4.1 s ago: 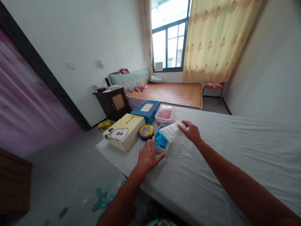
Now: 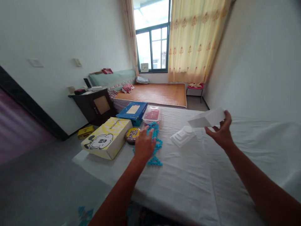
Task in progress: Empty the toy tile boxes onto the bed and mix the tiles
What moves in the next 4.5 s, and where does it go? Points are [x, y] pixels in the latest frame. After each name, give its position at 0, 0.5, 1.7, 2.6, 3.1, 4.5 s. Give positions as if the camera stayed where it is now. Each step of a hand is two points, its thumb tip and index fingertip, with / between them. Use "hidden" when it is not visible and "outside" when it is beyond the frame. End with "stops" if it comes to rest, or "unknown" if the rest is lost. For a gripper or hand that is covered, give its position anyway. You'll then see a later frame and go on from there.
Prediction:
small white box: [207, 119] [204, 133] [192, 137] [179, 115] stops
white plastic insert tray: [183, 136] [187, 132] [194, 133] [179, 112] stops
round yellow tin lid: [133, 134] [133, 134] [133, 134] [131, 135] [137, 137] [177, 133]
round black tin base: [132, 140] [132, 140] [132, 140] [131, 142] [135, 146] [135, 134]
left hand: [154, 138]/[153, 129] [184, 138]/[179, 134] [177, 135]/[177, 130] [130, 149]/[129, 143] [144, 149]/[131, 134] [133, 142]/[138, 126]
right hand: [204, 129]/[226, 112] [206, 144]/[218, 127] [197, 147]/[196, 144] [130, 147]/[130, 129] [135, 150]/[136, 129] [172, 140]/[177, 125]

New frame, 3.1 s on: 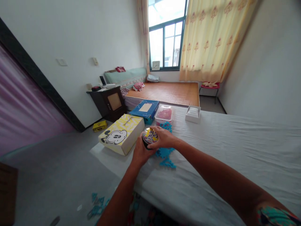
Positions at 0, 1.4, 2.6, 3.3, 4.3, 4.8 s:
blue toy tiles: [165, 151] [165, 151] [165, 151] [167, 142] [159, 146] [161, 144]
round yellow tin lid: [150, 136] [190, 134] [183, 136] [208, 127] stops
round black tin base: [147, 144] [147, 132] [175, 138] [207, 132] [209, 134] [209, 134]
white toy tiles: hidden [153, 135] [147, 137] [147, 137] [141, 137] [155, 144]
left hand: [156, 148]/[143, 131] [146, 140]/[152, 124] [181, 149]/[178, 127] [170, 157]/[171, 143] [162, 140]/[163, 130] [156, 135]/[159, 133]
right hand: [148, 148]/[149, 127] [185, 141]/[192, 127] [182, 145]/[183, 129] [204, 132]/[211, 124] [167, 139]/[163, 131] [169, 123]/[167, 120]

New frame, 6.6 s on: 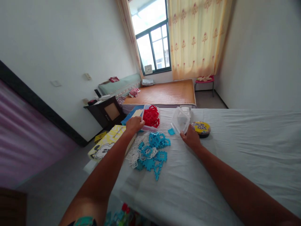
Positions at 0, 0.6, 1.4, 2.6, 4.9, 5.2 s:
clear plastic container: [150, 119] [142, 128] [139, 121] [161, 117] stops
clear plastic lid: [181, 121] [179, 122] [178, 121] [177, 110] [161, 112] [161, 112]
red toy tiles: [151, 117] [149, 135] [159, 147] stops
yellow Mickey Mouse box lid: [108, 143] [108, 143] [108, 143] [108, 143] [111, 144] [120, 139]
left hand: [142, 122]/[141, 123] [137, 139]/[136, 139] [130, 132]/[131, 134] [153, 113]/[153, 112] [91, 156]/[96, 148] [102, 151]/[110, 143]
right hand: [182, 130]/[186, 127] [182, 131]/[185, 128] [181, 131]/[183, 125] [181, 121]/[182, 112] [118, 147]/[121, 145] [118, 160]/[121, 138]

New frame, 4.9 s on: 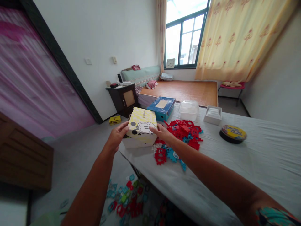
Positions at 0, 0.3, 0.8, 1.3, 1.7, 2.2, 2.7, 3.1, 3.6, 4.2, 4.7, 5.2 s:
yellow Mickey Mouse box lid: [142, 123] [151, 121] [156, 114] [234, 106] [267, 95] [276, 94] [274, 94] [262, 97] [216, 104] [137, 127] [140, 134] [143, 116]
white cardboard shoebox: [139, 142] [139, 142] [136, 134] [159, 122] [190, 122] [206, 113] [214, 102] [212, 95] [163, 129] [133, 150] [138, 158] [156, 140]
lime green toy tiles: hidden [141, 134] [137, 131] [149, 122] [168, 123] [182, 129] [184, 134] stops
left hand: [129, 127]/[129, 123] [142, 125]/[144, 121] [123, 132]/[123, 135] [140, 116]/[141, 110] [165, 112]/[165, 108] [185, 117]/[185, 112] [186, 111]/[189, 104] [180, 106]/[185, 99] unknown
right hand: [151, 127]/[150, 126] [148, 138]/[153, 120] [159, 130]/[163, 116] [233, 123]/[243, 120] [264, 118]/[275, 113] [272, 117]/[286, 108] [273, 116]/[284, 107] [261, 118]/[273, 111] [218, 130]/[232, 110] [139, 137]/[136, 131] [149, 131]/[148, 125] [160, 124]/[162, 110]

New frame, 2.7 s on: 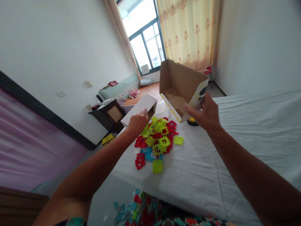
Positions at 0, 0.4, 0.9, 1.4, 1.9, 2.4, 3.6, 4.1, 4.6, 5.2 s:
round yellow tin lid: [191, 119] [191, 119] [191, 119] [191, 119] [191, 119] [191, 119] [191, 119] [195, 119] [207, 100] [211, 101]
round black tin base: [192, 123] [192, 123] [192, 123] [192, 123] [192, 123] [192, 123] [192, 123] [194, 124] [208, 106] [211, 106]
yellow Mickey Mouse box lid: [182, 90] [176, 94] [137, 112] [99, 149] [109, 153] [105, 135] [185, 100] [181, 102] stops
white cardboard shoebox: [140, 111] [132, 108] [118, 142] [107, 167] [106, 173] [103, 156] hidden hidden hidden hidden
left hand: [144, 117]/[147, 110] [137, 115]/[140, 107] unknown
right hand: [184, 106]/[193, 96] [180, 109]/[190, 100] [160, 127]/[162, 109] [111, 153]/[109, 149] [121, 144]/[121, 139] [122, 136]/[124, 123] [195, 97]/[197, 94] [194, 123]/[193, 115] [205, 95]/[207, 93] [163, 120]/[159, 118]

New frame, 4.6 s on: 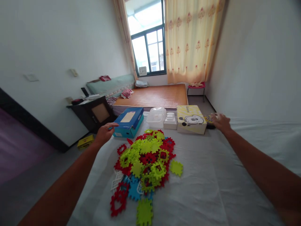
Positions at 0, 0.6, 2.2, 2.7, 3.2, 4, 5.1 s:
blue shoebox lid: [129, 117] [129, 117] [183, 127] [183, 123] [190, 128] [191, 133] [192, 134]
teal shoebox: [128, 130] [128, 130] [126, 126] [128, 122] [130, 118] [139, 108] [128, 107]
grey toy tiles: hidden hidden [121, 124] [122, 126] [122, 129] [133, 150] [129, 186]
left hand: [114, 128]/[118, 126] [115, 125]/[113, 125] [115, 131]/[114, 131] unknown
right hand: [211, 113]/[212, 111] [160, 137]/[155, 133] [191, 139]/[191, 130] [194, 138]/[193, 129] [207, 149]/[203, 139] [209, 155]/[205, 145] [209, 154]/[206, 145]

